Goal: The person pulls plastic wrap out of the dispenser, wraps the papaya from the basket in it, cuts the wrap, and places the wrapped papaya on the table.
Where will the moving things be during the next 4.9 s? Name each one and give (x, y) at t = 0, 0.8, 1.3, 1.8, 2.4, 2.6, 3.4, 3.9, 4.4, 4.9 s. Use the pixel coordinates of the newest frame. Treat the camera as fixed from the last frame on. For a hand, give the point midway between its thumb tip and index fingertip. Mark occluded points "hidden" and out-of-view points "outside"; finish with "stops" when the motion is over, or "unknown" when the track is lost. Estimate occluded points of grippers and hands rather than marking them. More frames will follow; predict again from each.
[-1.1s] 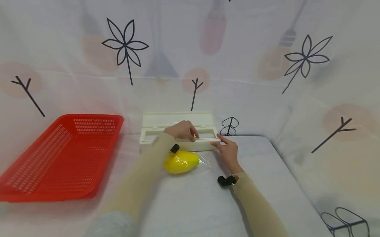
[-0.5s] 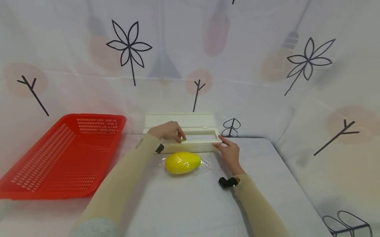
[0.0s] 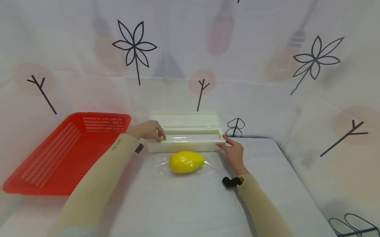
clear plastic wrap sheet: (186, 161) (186, 161) (186, 161) (186, 161) (186, 160) (185, 160) (188, 162) (191, 159) (197, 160) (198, 160)
green slide cutter: (163, 140) (151, 140) hidden hidden (150, 140) stops
left hand: (168, 140) (155, 141) (160, 142) (162, 143) (160, 146) (159, 148) (156, 165) (175, 150) (191, 153) (191, 156)
right hand: (226, 139) (226, 139) (226, 139) (225, 140) (225, 144) (225, 146) (226, 160) (225, 161) (227, 162) (233, 155)

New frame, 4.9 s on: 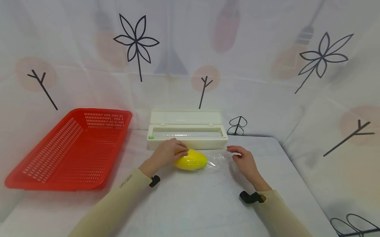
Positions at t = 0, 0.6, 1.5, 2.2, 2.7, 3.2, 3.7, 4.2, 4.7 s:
yellow papaya: (191, 159) (189, 160) (190, 161) (190, 172) (190, 169) stops
clear plastic wrap sheet: (201, 159) (192, 159) (193, 161) (198, 180) (193, 180) (191, 179) (191, 177) (191, 174) (191, 171)
left hand: (193, 154) (190, 156) (194, 161) (192, 170) (191, 165) (190, 178) (194, 200) (196, 188) (195, 176)
right hand: (235, 154) (205, 160) (205, 162) (208, 168) (205, 171) (201, 178) stops

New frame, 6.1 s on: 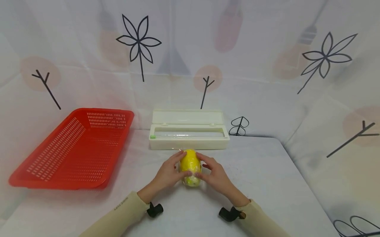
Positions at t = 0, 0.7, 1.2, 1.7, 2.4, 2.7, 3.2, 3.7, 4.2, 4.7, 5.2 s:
right hand: (200, 165) (200, 165) (199, 166) (200, 168) (200, 167) (201, 167) (204, 168) (206, 166) (203, 169) (207, 166) (209, 177)

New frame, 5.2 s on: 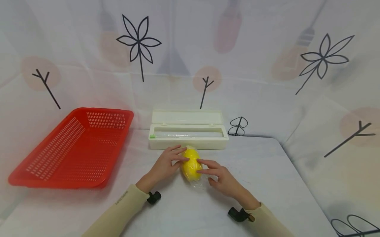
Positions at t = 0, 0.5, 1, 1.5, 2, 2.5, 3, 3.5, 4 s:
left hand: (191, 162) (195, 183) (196, 182) (195, 178) (201, 178) (199, 170) (199, 167) (196, 165) (196, 164)
right hand: (208, 176) (206, 176) (209, 177) (203, 180) (203, 173) (200, 164) (198, 164) stops

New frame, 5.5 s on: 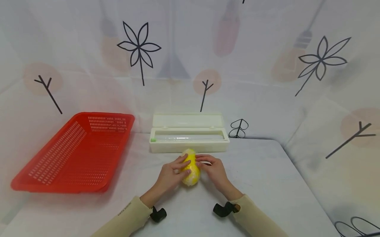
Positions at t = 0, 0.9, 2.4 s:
left hand: (196, 167) (187, 165) (192, 171)

